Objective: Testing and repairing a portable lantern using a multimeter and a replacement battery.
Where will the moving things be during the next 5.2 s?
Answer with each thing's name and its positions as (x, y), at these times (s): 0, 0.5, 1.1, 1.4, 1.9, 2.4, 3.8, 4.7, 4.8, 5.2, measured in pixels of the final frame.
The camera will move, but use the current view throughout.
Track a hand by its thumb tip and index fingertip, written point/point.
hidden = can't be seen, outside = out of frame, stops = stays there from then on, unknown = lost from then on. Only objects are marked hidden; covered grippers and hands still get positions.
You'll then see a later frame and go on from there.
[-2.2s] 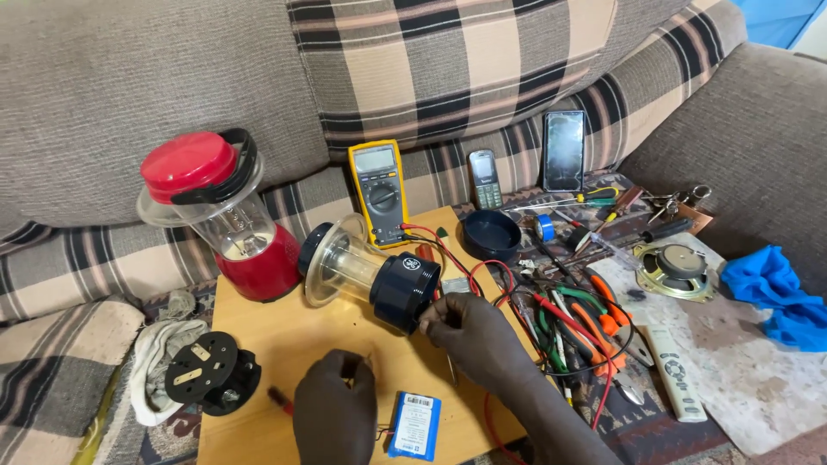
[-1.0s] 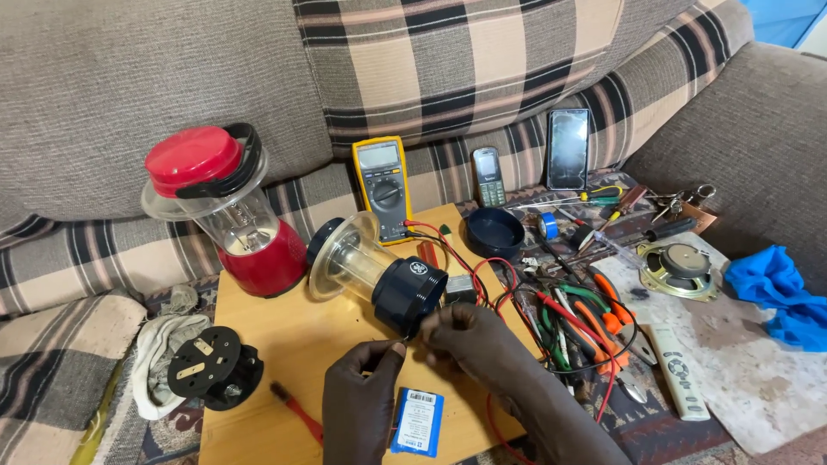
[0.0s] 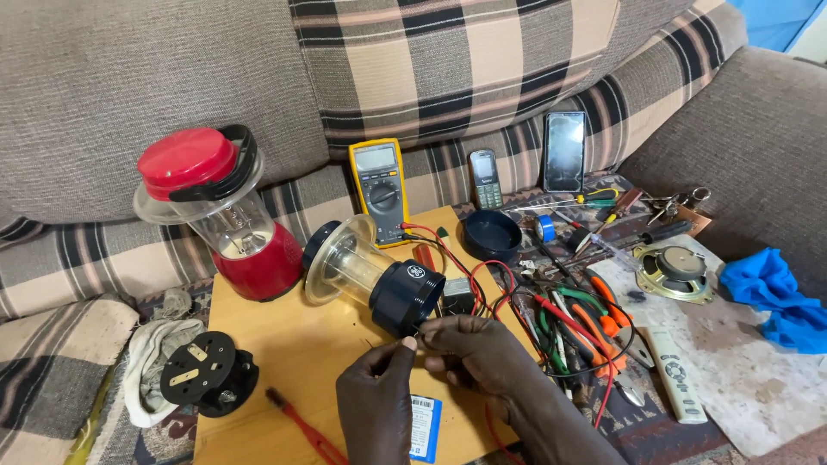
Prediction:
navy GE lantern with clear globe: (373, 276) (376, 275) (376, 276) (377, 274) (374, 271) (354, 282) (359, 278) stops
left hand: (410, 336)/(419, 349) (418, 332)/(418, 341) (413, 336)/(406, 354) (410, 336)/(407, 351) (398, 334)/(398, 341) (361, 360)/(368, 359) (379, 346)/(388, 353) (377, 347)/(386, 350) (375, 348)/(383, 348) (382, 343)/(391, 349)
right hand: (429, 335)/(426, 333) (415, 352)/(421, 343) (426, 346)/(424, 348) (414, 348)/(412, 358) (402, 337)/(397, 342) (384, 361)/(379, 359) (405, 356)/(397, 339) (391, 349)/(392, 365) (386, 348)/(383, 362) (399, 347)/(398, 346)

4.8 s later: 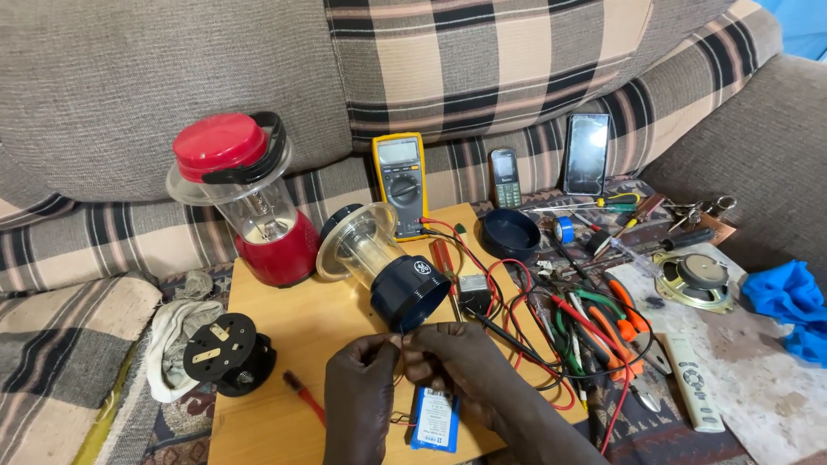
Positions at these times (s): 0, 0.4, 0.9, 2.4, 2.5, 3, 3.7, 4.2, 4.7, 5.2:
left hand: (395, 338)/(401, 340) (402, 334)/(410, 341) (404, 335)/(409, 339) (405, 333)/(412, 332) (406, 330)/(410, 331) (406, 326)/(416, 331) (404, 334)/(408, 332) stops
right hand: (406, 339)/(403, 352) (419, 338)/(417, 338) (414, 340)/(423, 344) (420, 329)/(424, 356) (420, 324)/(417, 342) (424, 336)/(421, 324) (424, 326)/(423, 345) (418, 328)/(429, 349) (418, 328)/(432, 352) (431, 319)/(429, 331)

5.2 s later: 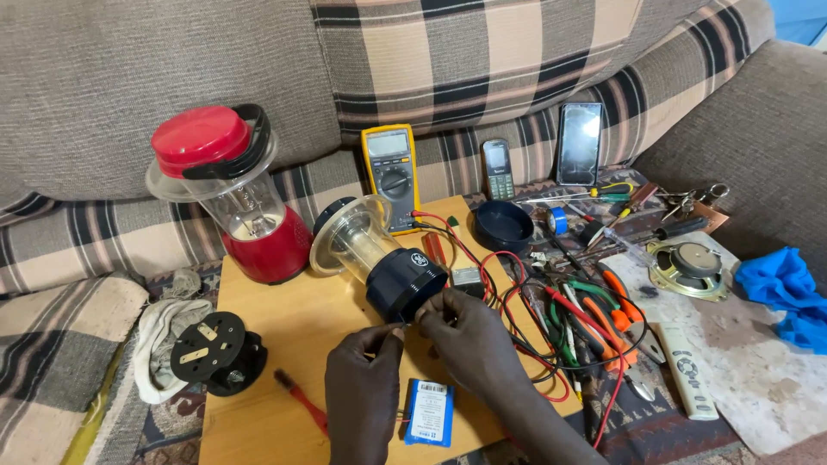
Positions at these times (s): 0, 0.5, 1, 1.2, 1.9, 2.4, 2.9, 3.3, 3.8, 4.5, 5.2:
navy GE lantern with clear globe: (379, 260) (379, 260) (379, 260) (379, 260) (367, 265) (368, 265) (367, 267) (367, 269) (366, 270) (356, 277) (335, 276)
left hand: (398, 329)/(404, 327) (399, 331)/(408, 332) (397, 338)/(400, 334) (392, 341)/(401, 333) (406, 341)/(386, 340) (388, 351)/(382, 340) (352, 308)/(352, 330) (343, 275)/(329, 313) (387, 277)/(336, 298) (369, 290)/(354, 293) (324, 282)/(345, 272)
right hand: (423, 313)/(421, 326) (411, 328)/(411, 341) (416, 337)/(398, 349) (415, 333)/(400, 344) (396, 329)/(401, 347) (399, 327)/(416, 348) (411, 308)/(416, 322) (397, 354)/(409, 352) (388, 373)/(396, 357) (417, 362)/(439, 350) (407, 300)/(400, 297)

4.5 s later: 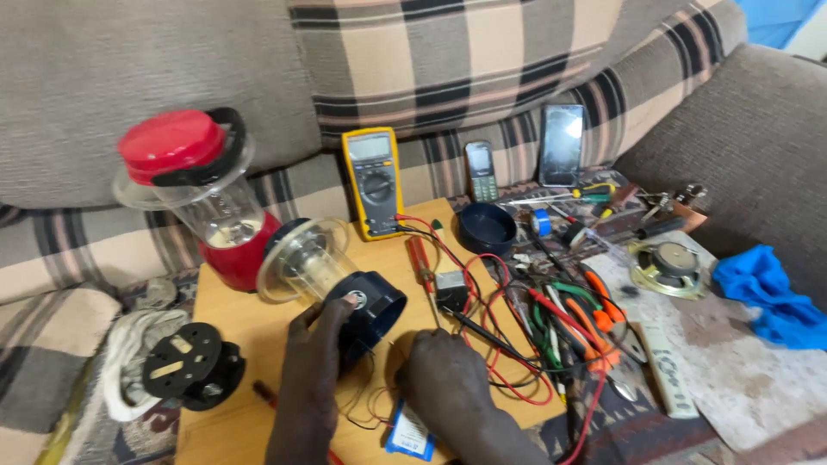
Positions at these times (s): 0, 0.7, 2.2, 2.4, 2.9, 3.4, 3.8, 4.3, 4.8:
navy GE lantern with clear globe: (336, 287) (313, 287) (328, 289) (326, 288) (329, 287) (323, 288) (330, 290) stops
left hand: (349, 300)/(334, 303) (301, 293)/(324, 282) (316, 297)/(340, 283) (313, 296)/(339, 289) (315, 296)/(342, 290) (313, 293)/(349, 287) (308, 292)/(356, 292) (306, 293)/(353, 289) (316, 293)/(356, 293)
right hand: (400, 372)/(423, 359) (388, 310)/(381, 307) (400, 326)/(394, 316) (420, 314)/(407, 310) (418, 317)/(415, 326) (405, 338)/(408, 329) (400, 353)/(397, 340) (415, 359)/(404, 351) (408, 362)/(414, 357)

